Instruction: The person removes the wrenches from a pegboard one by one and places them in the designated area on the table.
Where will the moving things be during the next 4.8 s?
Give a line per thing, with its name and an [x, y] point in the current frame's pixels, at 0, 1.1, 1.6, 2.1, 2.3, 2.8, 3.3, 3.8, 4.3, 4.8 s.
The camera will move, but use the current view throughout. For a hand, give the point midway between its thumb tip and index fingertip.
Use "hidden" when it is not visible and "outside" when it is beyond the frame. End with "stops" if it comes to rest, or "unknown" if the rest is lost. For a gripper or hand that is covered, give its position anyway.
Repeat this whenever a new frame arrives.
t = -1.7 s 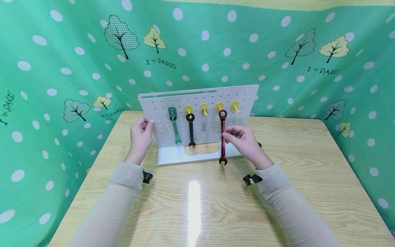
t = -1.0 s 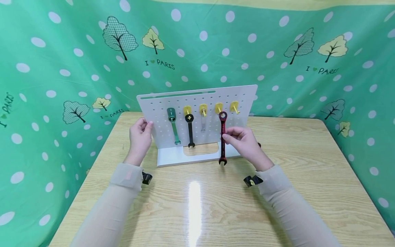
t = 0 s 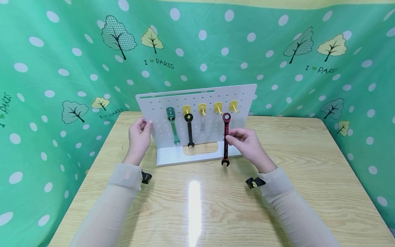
red combination wrench: [226, 140] [237, 144] [241, 146] [244, 147] [245, 148] [248, 150] [251, 152] [255, 153] [259, 155] [264, 156]
right hand: [224, 136] [236, 141] [240, 142] [242, 144] [244, 145] [247, 146] [250, 148] [253, 149] [258, 150] [263, 152]

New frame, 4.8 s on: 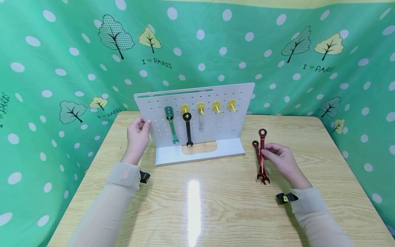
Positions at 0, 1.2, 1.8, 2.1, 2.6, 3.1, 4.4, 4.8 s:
red combination wrench: [262, 155] [271, 159] [274, 161] [275, 162] [275, 163] stops
right hand: [261, 150] [270, 153] [273, 155] [274, 156] [273, 156] [274, 157] [272, 159] [272, 160]

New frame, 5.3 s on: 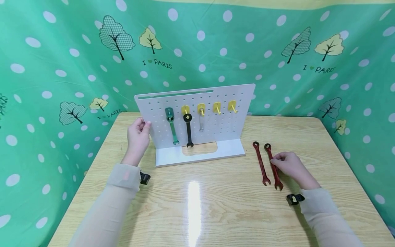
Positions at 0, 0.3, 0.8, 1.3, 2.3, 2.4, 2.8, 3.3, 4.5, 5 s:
right hand: [271, 162] [271, 162] [272, 163] [272, 163] [266, 156] [265, 155] [261, 153] [254, 152] [237, 144] [230, 143]

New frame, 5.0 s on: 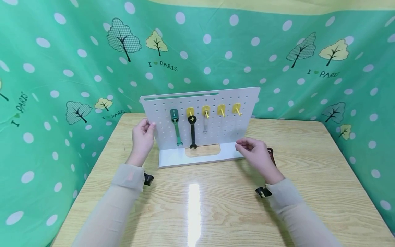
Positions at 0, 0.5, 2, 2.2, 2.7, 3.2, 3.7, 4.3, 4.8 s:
right hand: [234, 145] [228, 144] [210, 132] [209, 129] [204, 127] [201, 124] stops

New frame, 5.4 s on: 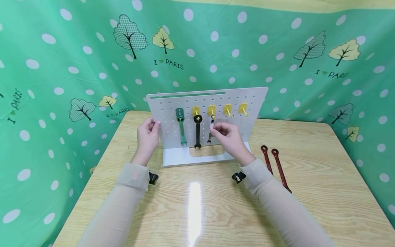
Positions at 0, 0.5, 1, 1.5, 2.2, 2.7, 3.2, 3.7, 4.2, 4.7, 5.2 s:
small silver wrench: [211, 129] [213, 132] [215, 135] [216, 135] [217, 136] [222, 137] [227, 139] [231, 142] [235, 142] [241, 142] [245, 143]
right hand: [208, 130] [210, 133] [213, 133] [213, 132] [215, 134] [219, 136] [225, 138] [229, 141] [234, 141] [239, 141] [244, 143]

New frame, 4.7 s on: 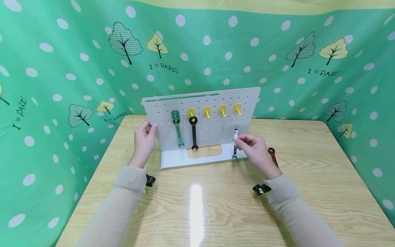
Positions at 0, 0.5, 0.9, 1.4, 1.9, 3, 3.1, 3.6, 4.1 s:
small silver wrench: [236, 142] [240, 143] [242, 145] [248, 147] [253, 147] [267, 150] [268, 152] [274, 154] [279, 156]
right hand: [234, 141] [239, 143] [241, 144] [246, 145] [251, 145] [266, 149] [267, 149] [273, 152] [278, 154]

